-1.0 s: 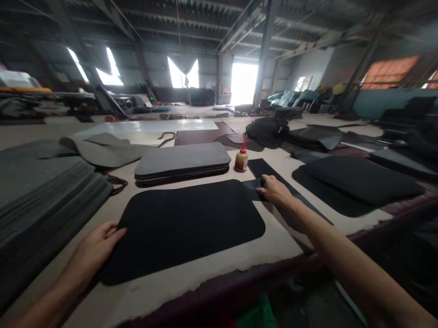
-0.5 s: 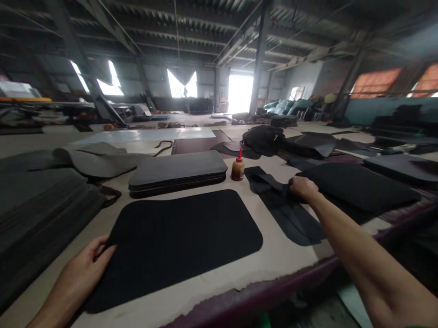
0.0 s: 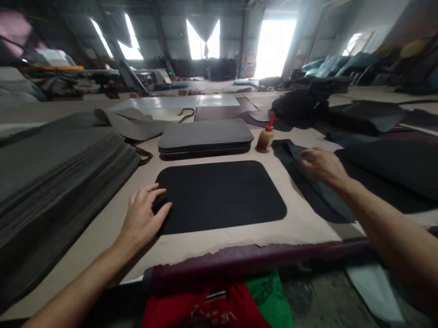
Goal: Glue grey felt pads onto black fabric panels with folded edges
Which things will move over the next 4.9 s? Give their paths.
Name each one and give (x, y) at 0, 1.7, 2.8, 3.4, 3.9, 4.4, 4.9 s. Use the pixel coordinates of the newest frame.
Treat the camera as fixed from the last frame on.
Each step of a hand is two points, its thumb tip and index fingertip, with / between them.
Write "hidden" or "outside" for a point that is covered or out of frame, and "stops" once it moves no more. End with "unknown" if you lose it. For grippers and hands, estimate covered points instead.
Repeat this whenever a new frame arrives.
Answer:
glue bottle with red nozzle: (265, 138) (210, 171) (155, 204) (159, 185) (150, 201) (159, 178) (155, 183)
left hand: (169, 200)/(165, 191) (219, 226)/(215, 204) (216, 225)/(215, 198) (217, 223)/(213, 206) stops
right hand: (302, 159)/(299, 156) (220, 163)/(222, 158) (163, 209)/(168, 190) (169, 186)/(165, 173) (163, 201)/(159, 188) (167, 180)/(165, 168) (167, 185)/(161, 174)

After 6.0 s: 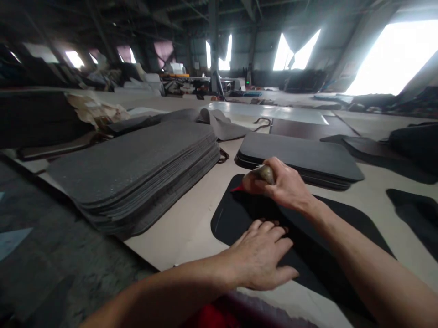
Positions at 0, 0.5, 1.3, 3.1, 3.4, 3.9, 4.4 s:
glue bottle with red nozzle: (256, 179) (248, 188) (261, 165) outside outside (323, 249) (256, 217)
left hand: (301, 276)/(294, 245) (302, 275)/(294, 243) (300, 276)/(295, 243) (290, 262)/(292, 239) (291, 261)/(292, 238) (228, 256)/(231, 255) (222, 252)/(227, 254)
right hand: (258, 180)/(262, 170) (251, 189)/(252, 178) (263, 166)/(265, 158) outside outside (331, 260)/(333, 241) (261, 224)/(262, 206)

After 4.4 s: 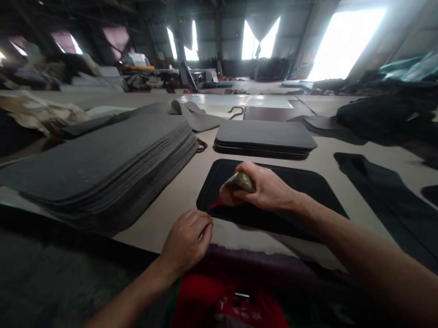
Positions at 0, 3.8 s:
glue bottle with red nozzle: (234, 190) (390, 145)
black fabric strip: (387, 199) outside
left hand: (208, 224)/(214, 225) (328, 245)/(320, 236)
right hand: (238, 193)/(236, 178) (403, 250)/(361, 219)

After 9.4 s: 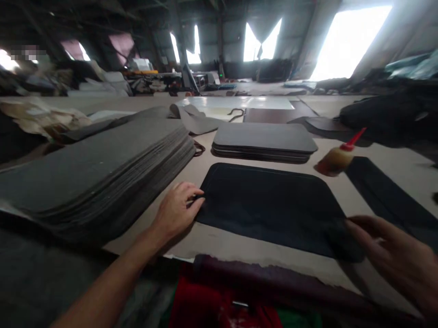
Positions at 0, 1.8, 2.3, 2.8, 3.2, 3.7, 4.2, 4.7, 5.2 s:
glue bottle with red nozzle: (336, 159) (332, 154) (323, 158) (310, 163) (271, 190) (232, 195) (218, 198) (212, 197) (206, 195)
black fabric strip: (270, 217) (262, 224) stops
right hand: (346, 225)/(344, 225) (320, 165)/(350, 156) unknown

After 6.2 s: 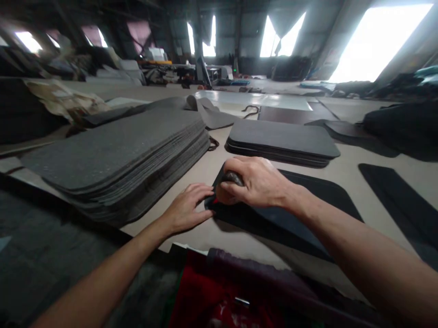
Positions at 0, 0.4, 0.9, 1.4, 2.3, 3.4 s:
glue bottle with red nozzle: (227, 187) (224, 186) (239, 188) (225, 187) (290, 197) outside
right hand: (226, 183)/(229, 181) (224, 182)/(228, 179) (236, 182)/(239, 181) (222, 181)/(227, 179) (285, 190)/(295, 189) outside

